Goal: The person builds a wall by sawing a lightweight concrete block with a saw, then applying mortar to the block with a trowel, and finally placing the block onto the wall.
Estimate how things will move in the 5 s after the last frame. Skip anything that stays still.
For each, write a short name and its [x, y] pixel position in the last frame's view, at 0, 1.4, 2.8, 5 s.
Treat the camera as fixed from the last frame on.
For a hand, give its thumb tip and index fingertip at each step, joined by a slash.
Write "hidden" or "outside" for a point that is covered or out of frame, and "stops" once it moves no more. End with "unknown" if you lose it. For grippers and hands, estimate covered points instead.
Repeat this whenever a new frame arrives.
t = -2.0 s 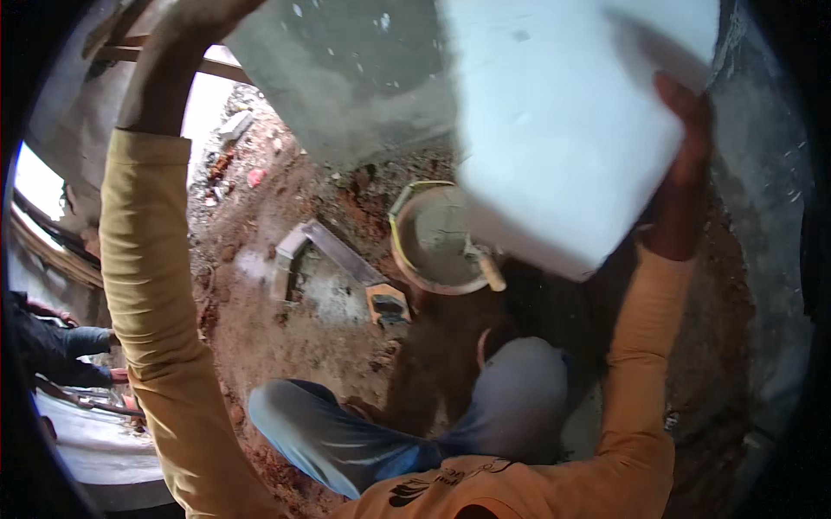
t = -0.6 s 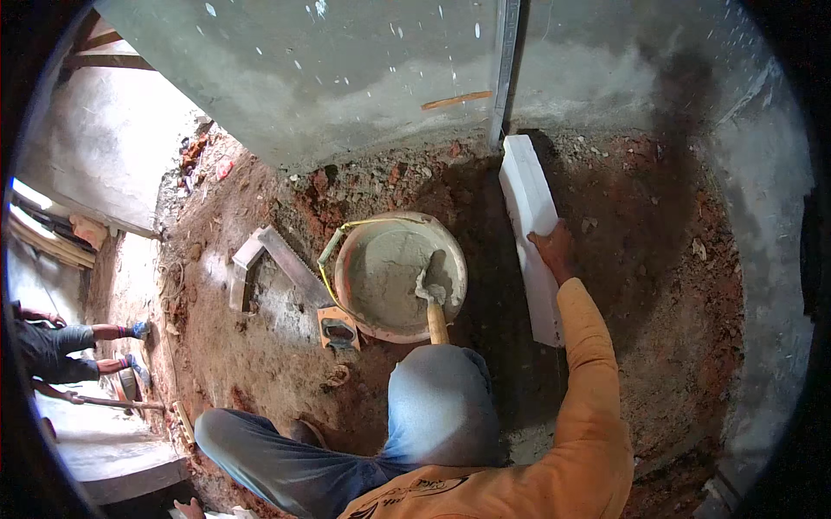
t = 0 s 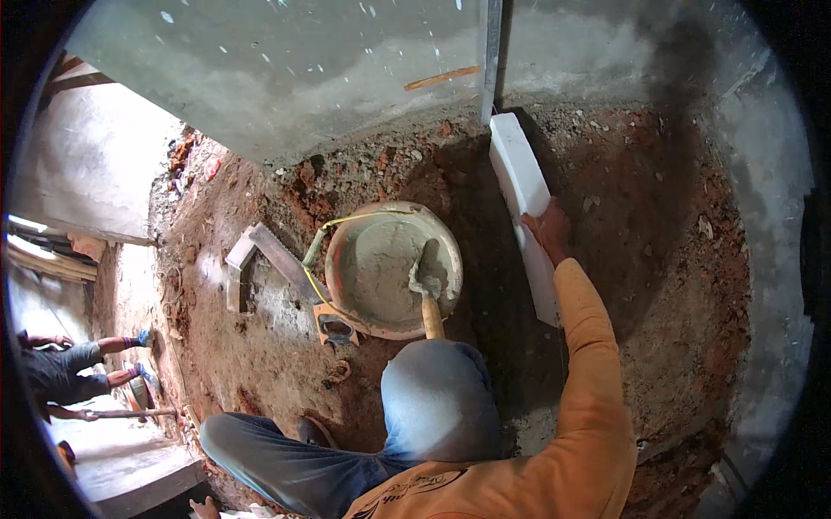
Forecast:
left hand: [204, 494]/[186, 492] [166, 329]/[147, 313] [177, 297]/[157, 281] outside
right hand: [525, 219]/[551, 201] [534, 273]/[559, 235] [533, 310]/[563, 270] [276, 158]/[282, 136]

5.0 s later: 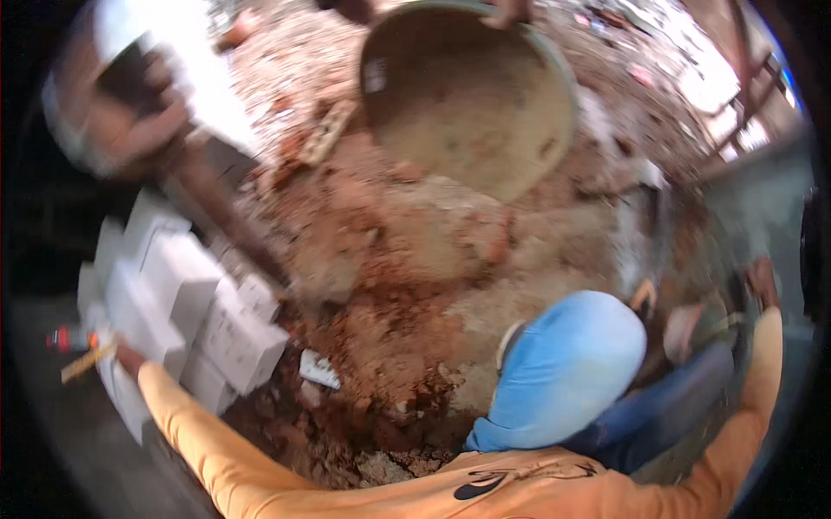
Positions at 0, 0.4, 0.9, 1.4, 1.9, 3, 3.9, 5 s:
claw hammer with yellow wooden handle: [88, 361] [143, 433] outside [782, 375] [731, 448] [712, 378] [718, 349] [721, 344]
left hand: [125, 334]/[121, 331] [115, 304]/[116, 310] unknown
right hand: [758, 264]/[763, 262] [742, 254]/[749, 246] [704, 378]/[731, 304] [772, 404]/[771, 391] [710, 443]/[713, 440] [712, 383]/[705, 383] [716, 353]/[714, 355] [717, 348]/[714, 350]

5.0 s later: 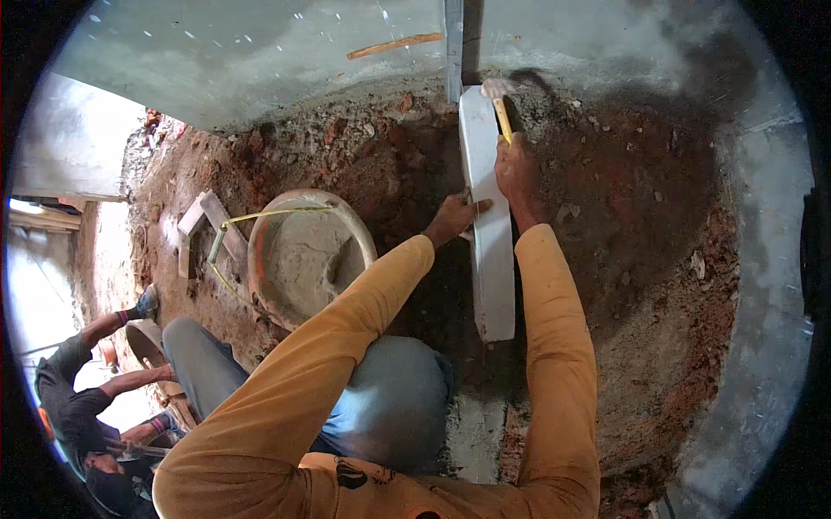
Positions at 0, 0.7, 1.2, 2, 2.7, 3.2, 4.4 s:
claw hammer with yellow wooden handle: [505, 126] [569, 275] [517, 353] [519, 351] [523, 335] [541, 165] [502, 136]
right hand: [499, 143]/[509, 145] [560, 283]/[555, 285] [514, 362]/[523, 350] [513, 360]/[518, 354] [516, 352]/[524, 356] [532, 177]/[538, 182] [498, 144]/[510, 150]

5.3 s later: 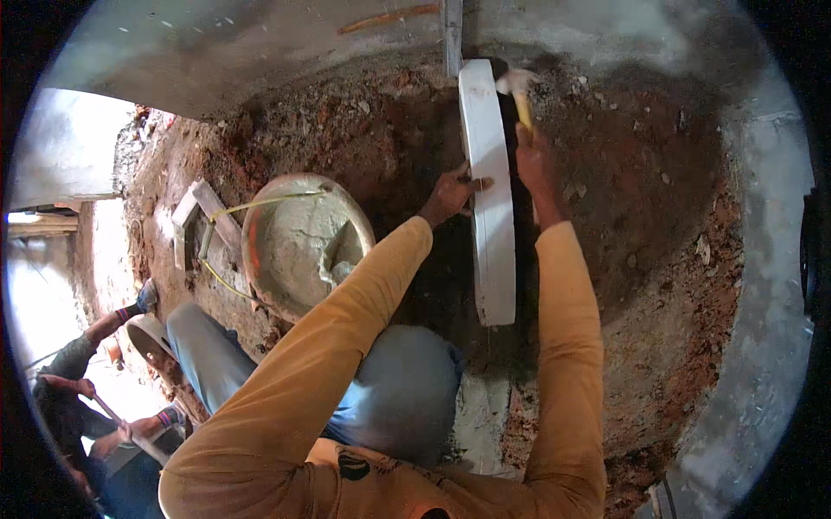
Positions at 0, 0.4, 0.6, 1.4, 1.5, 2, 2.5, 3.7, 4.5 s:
white lightweight concrete block: [491, 191] [495, 192] [502, 193] [482, 184] [515, 199] [502, 196] [497, 195] [481, 187] [501, 196]
claw hammer with yellow wooden handle: [525, 117] [534, 158] [534, 172] [513, 176] [552, 202] [557, 327] [547, 347] [526, 269] [512, 124]
left hand: [491, 181]/[484, 167] [497, 181]/[488, 165] [504, 183]/[495, 163] [481, 174]/[475, 158] [517, 188]/[508, 175] [501, 194]/[483, 179] [503, 234]/[484, 205] [493, 232]/[481, 201] [513, 240]/[496, 213]
right hand: [515, 123]/[524, 130] [529, 168]/[534, 173] [534, 182]/[539, 176] [515, 194]/[519, 182] [550, 216]/[557, 207] [550, 338]/[554, 339] [540, 361]/[542, 359] [521, 290]/[527, 280] [506, 129]/[511, 126]

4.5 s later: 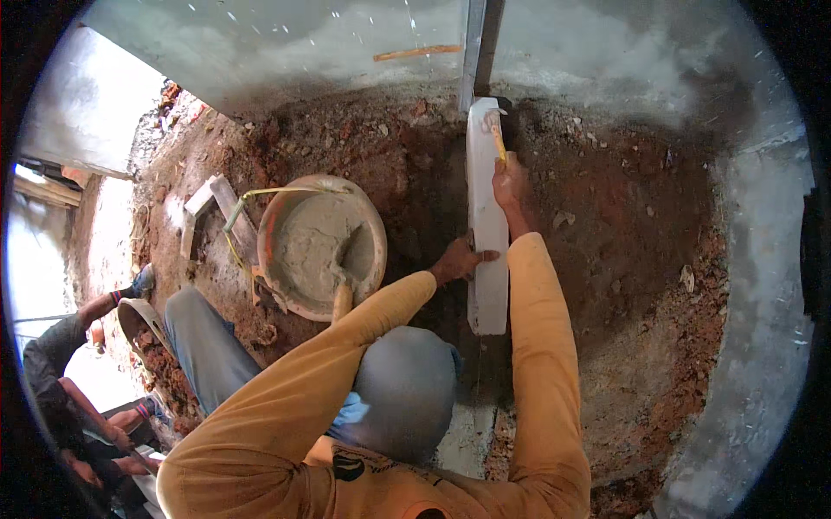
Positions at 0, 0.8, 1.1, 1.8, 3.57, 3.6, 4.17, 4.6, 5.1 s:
claw hammer with yellow wooden handle: [501, 151] [492, 127] [496, 136] [563, 301] [497, 354] [492, 353] [502, 364] [501, 357] [494, 361]
right hand: [496, 155]/[500, 153] [487, 143]/[493, 145] [489, 150]/[497, 150] [566, 317]/[569, 308] [510, 363]/[509, 354] [508, 361]/[506, 350] [510, 379]/[515, 371] [509, 374]/[514, 366] [498, 376]/[503, 360]

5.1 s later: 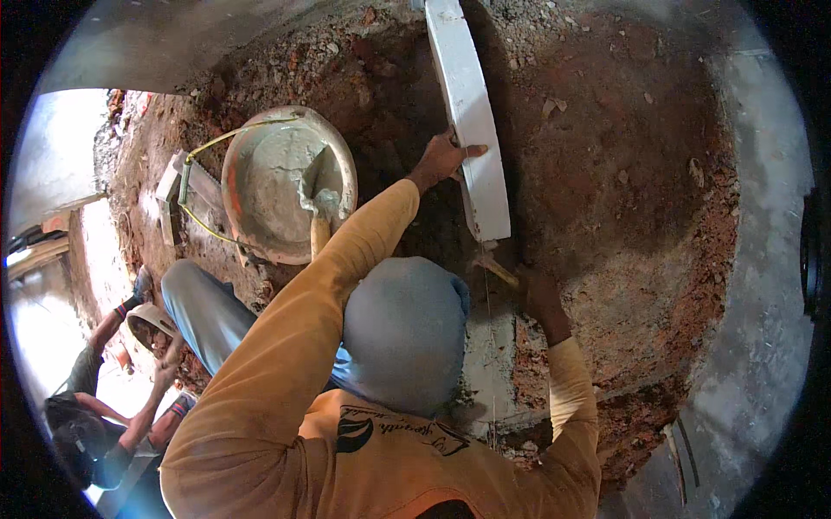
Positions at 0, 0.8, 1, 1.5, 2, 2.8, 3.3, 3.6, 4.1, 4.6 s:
white lightweight concrete block: [471, 114] [465, 110] [460, 113] [454, 112] [483, 117] [472, 116] [470, 115] [469, 117] [479, 117] [456, 114]
claw hammer with yellow wooden handle: [506, 275] [518, 63] [488, 51] [479, 40] [564, 92] [554, 103] [554, 103] [554, 103] [554, 103] [536, 101]
left hand: [486, 150]/[472, 132] [484, 153]/[469, 136] [479, 156]/[462, 137] [472, 156]/[454, 133] [504, 163]/[486, 144] [500, 166]/[459, 140] [492, 159]/[471, 138] [484, 156]/[471, 138] [490, 154]/[475, 134] [472, 148]/[460, 135]
right hand: [513, 290]/[515, 272] [511, 60]/[509, 58] [476, 55]/[472, 62] [474, 44]/[472, 46] [562, 94]/[563, 93] [451, 93]/[491, 60] [450, 82]/[489, 52] [500, 157]/[531, 134] [550, 187]/[570, 184] [529, 154]/[547, 159]

